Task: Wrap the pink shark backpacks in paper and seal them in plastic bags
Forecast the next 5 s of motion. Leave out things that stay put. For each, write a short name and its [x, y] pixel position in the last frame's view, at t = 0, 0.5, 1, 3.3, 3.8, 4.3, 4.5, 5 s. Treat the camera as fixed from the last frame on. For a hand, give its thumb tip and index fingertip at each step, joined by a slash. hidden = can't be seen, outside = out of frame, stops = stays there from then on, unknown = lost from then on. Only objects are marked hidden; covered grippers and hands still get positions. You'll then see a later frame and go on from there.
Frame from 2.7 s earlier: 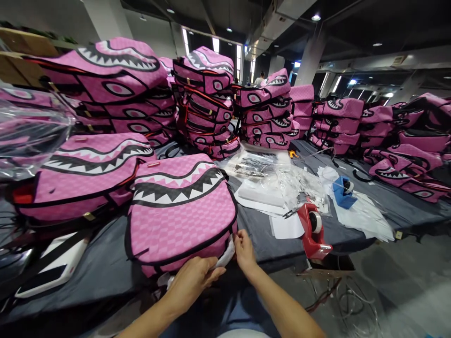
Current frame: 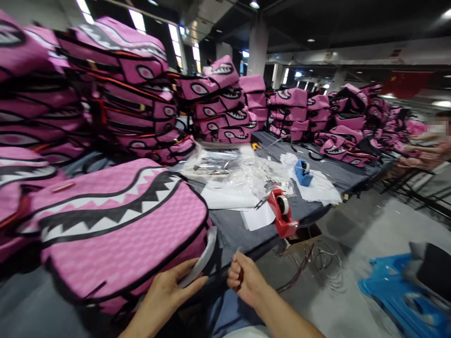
pink shark backpack: [123, 230] [128, 232] [129, 231] hidden hidden [64, 284] stops
white paper handle wrap: [203, 257] [204, 252] [203, 252] hidden hidden hidden outside outside
white tissue paper sheet: [257, 216] [257, 216] [257, 216] [257, 214] [254, 214] [237, 262] [212, 272] [189, 304]
piece of clear tape: [238, 251] [202, 268] hidden hidden hidden hidden hidden hidden
left hand: [206, 276]/[206, 260] [200, 266]/[203, 260] [198, 270]/[203, 260] unknown
right hand: [238, 247]/[239, 257] [201, 267]/[206, 274] [187, 266]/[190, 264] [241, 219]/[241, 219] [255, 211]/[255, 213] [230, 257]/[228, 249] [230, 264]/[227, 253] [191, 270]/[196, 262]

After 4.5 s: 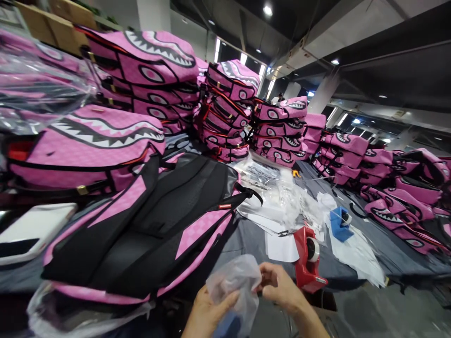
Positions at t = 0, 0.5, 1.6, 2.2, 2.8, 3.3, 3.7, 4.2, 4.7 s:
pink shark backpack: [151, 230] [151, 230] [151, 230] [149, 231] [132, 237] [119, 241] [118, 241] [125, 240] [125, 238]
white tissue paper sheet: [235, 289] [205, 310] [200, 319] [168, 315] outside outside outside outside [138, 321]
left hand: [240, 292]/[238, 282] [216, 297]/[204, 311] [181, 320]/[188, 307] [169, 318]/[161, 308] [162, 302]/[169, 298] [151, 309]/[163, 304] [155, 312]/[163, 300] [161, 306]/[162, 300] [156, 307]/[159, 310]
right hand: [255, 293]/[249, 276] [222, 275]/[221, 267] [187, 286]/[197, 298] [179, 297]/[185, 299] [179, 285]/[178, 290] [157, 301]/[161, 313] [165, 321]/[152, 306] [172, 301]/[169, 294] [167, 298]/[163, 307]

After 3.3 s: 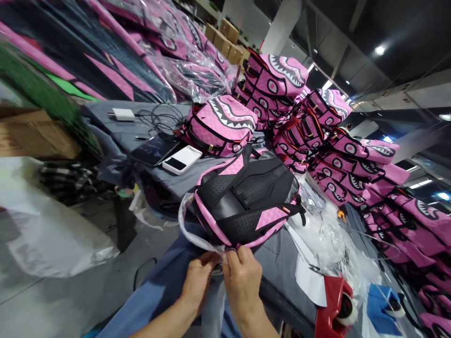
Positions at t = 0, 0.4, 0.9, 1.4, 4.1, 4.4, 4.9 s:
pink shark backpack: [247, 199] [248, 199] [248, 200] [249, 199] [248, 204] [261, 202] [253, 200]
white tissue paper sheet: [217, 286] [223, 268] [226, 271] [226, 259] [227, 276] [227, 270] [232, 271]
left hand: [226, 255]/[225, 256] [227, 259]/[227, 253] [232, 257]/[226, 252] [228, 255]/[222, 258] [233, 257]/[227, 256] [238, 265]/[225, 263] [232, 256]/[223, 265]
right hand: [233, 252]/[228, 262] [231, 271]/[228, 253] [236, 259]/[237, 252] [235, 255]/[229, 258] [293, 295]/[284, 304] [233, 265]/[231, 270] [242, 254]/[238, 261]

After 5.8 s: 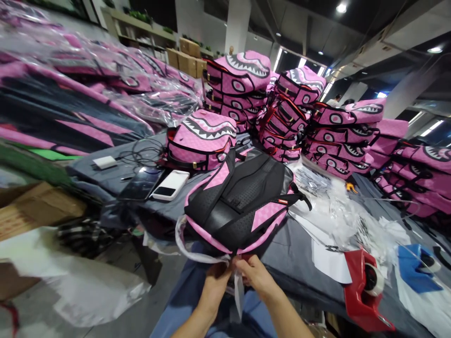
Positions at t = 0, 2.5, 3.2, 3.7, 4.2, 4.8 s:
pink shark backpack: [240, 202] [265, 200] [264, 196] [255, 202] [250, 204] [246, 211]
left hand: [236, 261]/[234, 265] [268, 171]/[261, 162] [278, 207]/[282, 208] unknown
right hand: [236, 255]/[234, 270] [310, 199]/[308, 204] [318, 184]/[315, 191] [272, 182]/[279, 172] [266, 194]/[269, 183] [261, 185]/[265, 182]

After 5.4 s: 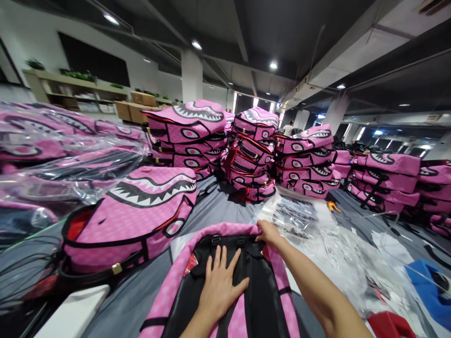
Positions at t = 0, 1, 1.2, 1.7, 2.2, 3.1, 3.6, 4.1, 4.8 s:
pink shark backpack: [222, 291] [216, 306] [211, 333] [211, 332] [209, 329] [233, 310] [232, 278] [229, 279] [233, 269]
right hand: [256, 240]/[253, 227] [205, 285]/[200, 276] outside [228, 291]/[220, 299] outside [254, 270]/[250, 261] [278, 220]/[277, 213] [267, 232]/[269, 231] [278, 232]/[277, 230]

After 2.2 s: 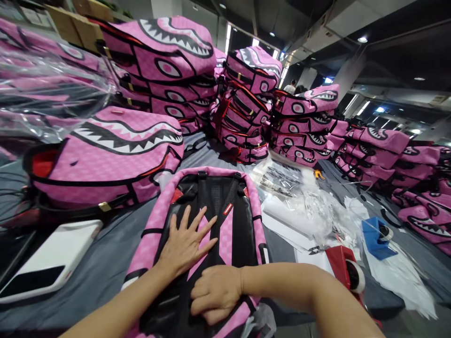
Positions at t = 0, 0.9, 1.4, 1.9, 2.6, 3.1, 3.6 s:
pink shark backpack: [201, 252] [221, 241] [221, 220] [218, 221] [222, 215] [223, 222] [219, 257]
clear plastic bag: [282, 178] [282, 178] [282, 178] [277, 178] [280, 176] [283, 173] [231, 235]
left hand: [213, 235]/[214, 215] [237, 228]/[237, 210] [234, 229]/[232, 212] [234, 231]/[233, 212] [234, 227]/[233, 212] [238, 229]/[238, 215] [217, 249]/[215, 251]
right hand: [196, 326]/[197, 313] [241, 216]/[238, 210] [267, 182]/[266, 175] [255, 190]/[258, 189] [266, 191]/[265, 189] [257, 168]/[255, 170] [231, 242]/[236, 247]

